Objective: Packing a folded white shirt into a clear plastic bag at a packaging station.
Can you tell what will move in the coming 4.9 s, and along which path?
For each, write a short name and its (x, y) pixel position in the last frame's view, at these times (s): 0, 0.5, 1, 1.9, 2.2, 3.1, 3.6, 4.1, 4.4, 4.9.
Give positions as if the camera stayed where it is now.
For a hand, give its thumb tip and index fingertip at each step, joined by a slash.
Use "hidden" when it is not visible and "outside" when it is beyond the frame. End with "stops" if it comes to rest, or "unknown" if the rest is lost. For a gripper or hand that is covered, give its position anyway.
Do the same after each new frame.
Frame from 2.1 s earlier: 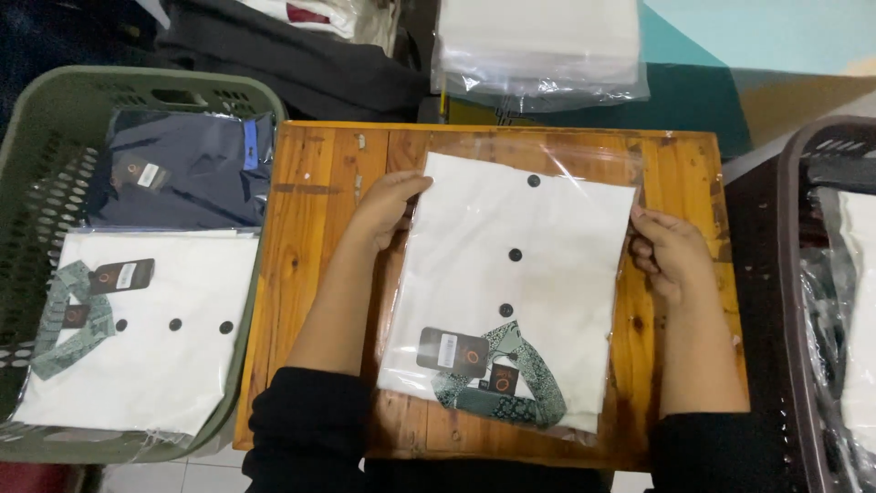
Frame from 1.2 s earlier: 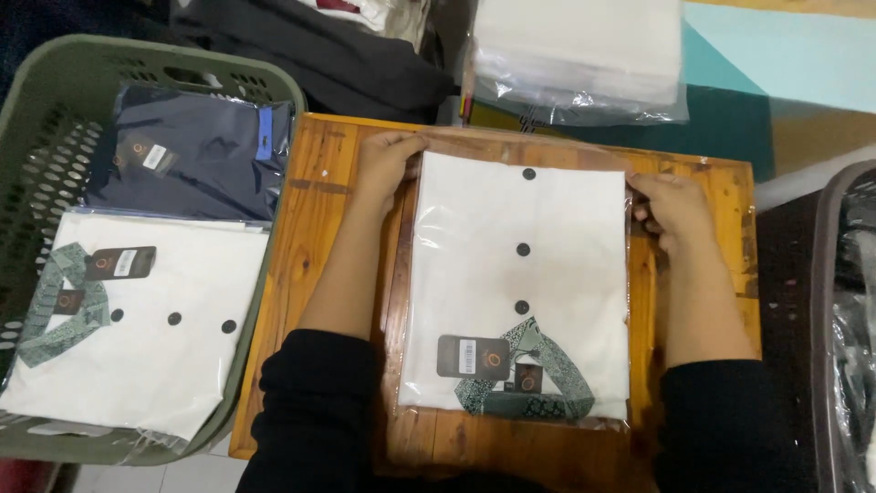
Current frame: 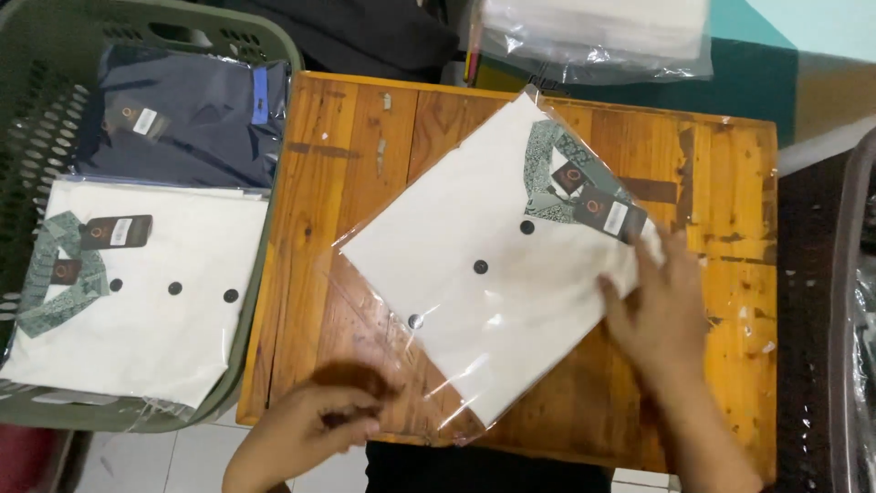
folded white shirt with green collar in clear plastic bag: (495, 255) (571, 211) (570, 217) (581, 220) (580, 219) (577, 219) (579, 222) (575, 232) (550, 276) (548, 287)
left hand: (378, 425)/(381, 400) (453, 362)/(437, 341) (467, 129)/(470, 88) (474, 162)/(480, 145) (464, 153)/(476, 140) (465, 166)/(472, 141) (488, 184)/(499, 131) (458, 159)/(458, 139) (420, 278)/(404, 269) (442, 242)/(443, 220)
right hand: (608, 277)/(636, 235) (664, 211)/(704, 152) (459, 400)/(453, 335) (560, 399)/(562, 395) (548, 391)/(558, 368) (518, 415)/(525, 415) (670, 290)/(711, 254) (687, 305)/(715, 270) (717, 303)/(746, 280) (664, 284)/(678, 293)

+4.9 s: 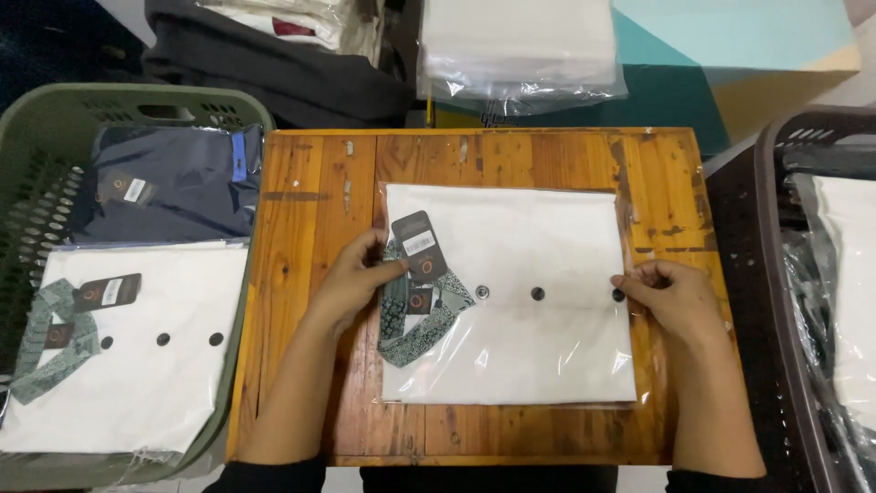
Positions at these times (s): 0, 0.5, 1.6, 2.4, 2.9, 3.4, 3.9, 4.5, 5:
folded white shirt with green collar in clear plastic bag: (509, 294) (497, 289) (472, 274) (450, 257) (500, 215) (494, 212) (493, 212) (493, 212) (482, 209)
thin clear adhesive backing strip: hidden hidden hidden hidden hidden (512, 340) (512, 340) (513, 342) (621, 369)
left hand: (406, 264)/(405, 245) (408, 269)/(408, 242) (403, 254)/(380, 206) (384, 220)/(367, 175) (433, 282)/(441, 227) (437, 342)/(463, 291) (435, 345)/(462, 290) (434, 344)/(462, 290) (389, 334)/(437, 304)
right hand: (616, 279)/(630, 286) (618, 270)/(613, 250) (544, 351)/(536, 298) (474, 200)/(481, 155) (548, 165)/(577, 104) (435, 389)/(432, 353) (444, 371)/(438, 356) (438, 369)/(431, 360) (723, 368)/(719, 353)

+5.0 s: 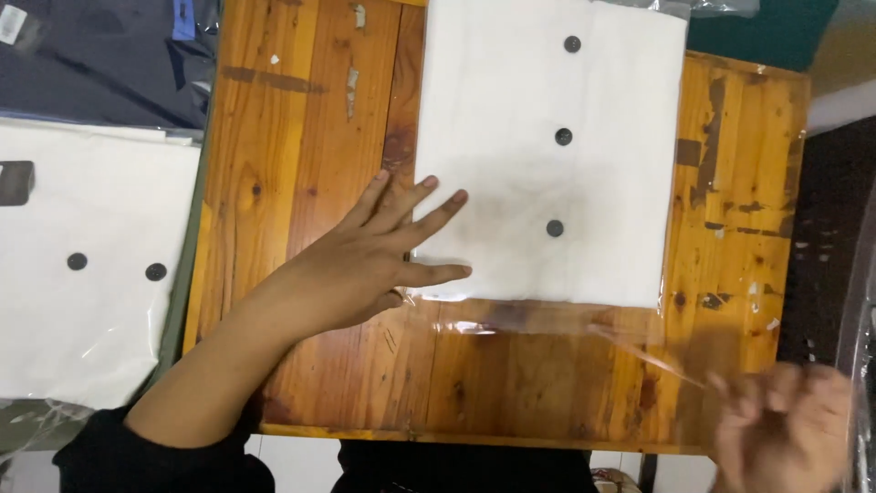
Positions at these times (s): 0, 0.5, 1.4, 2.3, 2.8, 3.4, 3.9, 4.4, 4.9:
folded white shirt with green collar in clear plastic bag: (550, 151) (559, 145) (555, 148) (554, 149) (553, 149) (552, 150) (554, 150) (552, 149) (568, 148)
left hand: (396, 296)/(468, 271) (465, 346)/(473, 308) (461, 355)/(470, 310) (451, 347)/(443, 303) (423, 302)/(425, 301) (417, 287)/(415, 291) (419, 275)/(412, 280) (413, 268)/(405, 265) (513, 272)/(519, 201)
right hand: (808, 398)/(812, 382) (789, 383)/(809, 375) (656, 350)/(658, 327) (650, 324)/(639, 312) (654, 331)/(653, 315) (667, 299)/(659, 293) (662, 295)/(663, 294) (660, 291)/(679, 274) (578, 270)/(594, 209)

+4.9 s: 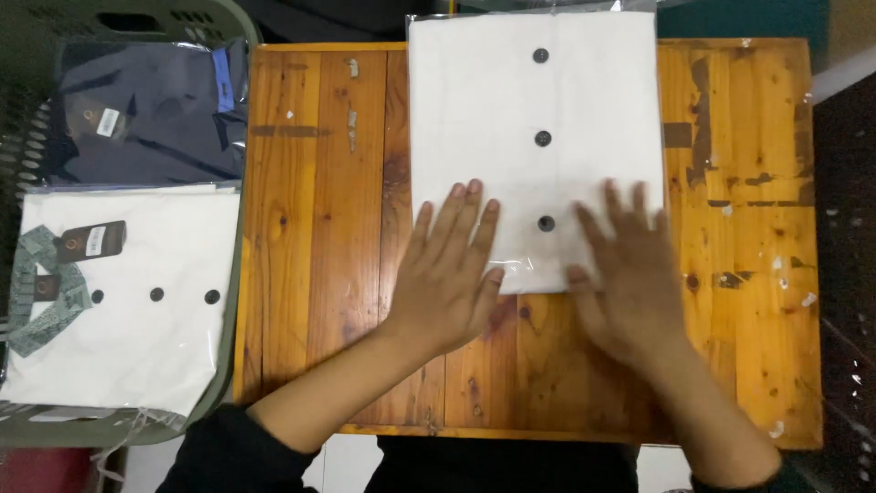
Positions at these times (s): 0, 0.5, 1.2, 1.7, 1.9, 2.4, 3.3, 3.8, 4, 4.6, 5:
folded white shirt with green collar in clear plastic bag: (537, 152) (540, 152) (542, 204) (527, 273) (504, 304) (538, 285) (536, 279) (536, 272) (536, 283) (370, 279) (387, 269)
left hand: (499, 268)/(494, 204) (486, 241)/(461, 180) (471, 274)/(437, 209) (412, 295)/(434, 302) (435, 354)/(408, 409) (497, 276)/(470, 217) (500, 214)/(469, 157) (502, 211)/(469, 158) (441, 207)/(413, 152) (370, 363)/(305, 299) (372, 391)/(377, 359)
right hand: (566, 262)/(578, 204) (704, 205)/(681, 159) (525, 337)/(514, 291) (569, 403)/(573, 351) (631, 385)/(611, 345) (703, 245)/(755, 190) (585, 217)/(606, 168) (585, 219)/(608, 168) (672, 234)/(677, 189) (504, 247)/(501, 178) (430, 363)/(392, 299)

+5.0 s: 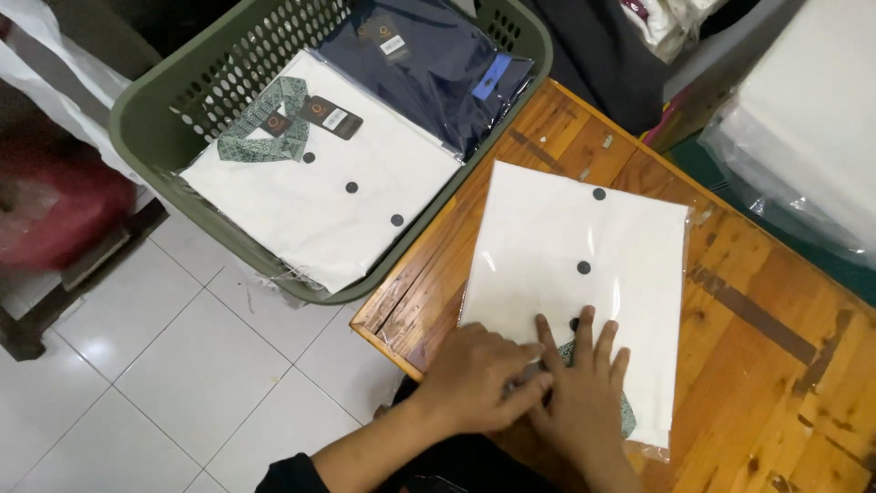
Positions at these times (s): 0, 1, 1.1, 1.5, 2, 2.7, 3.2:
folded white shirt with green collar in clear plastic bag: (575, 299) (428, 237) (399, 219) (320, 161) (315, 154) (324, 155) (327, 154)
left hand: (547, 379)/(543, 358) (332, 182)/(325, 162) (308, 171)/(299, 141) (215, 118)/(215, 82) (251, 133)/(214, 82) (282, 142)/(238, 92) (284, 122)/(260, 68)
right hand: (530, 384)/(541, 318) (462, 347)/(453, 308) (439, 321)/(425, 279) (351, 254)/(336, 221) (347, 290)/(332, 249) (338, 299)/(347, 274) (337, 302)/(341, 281)

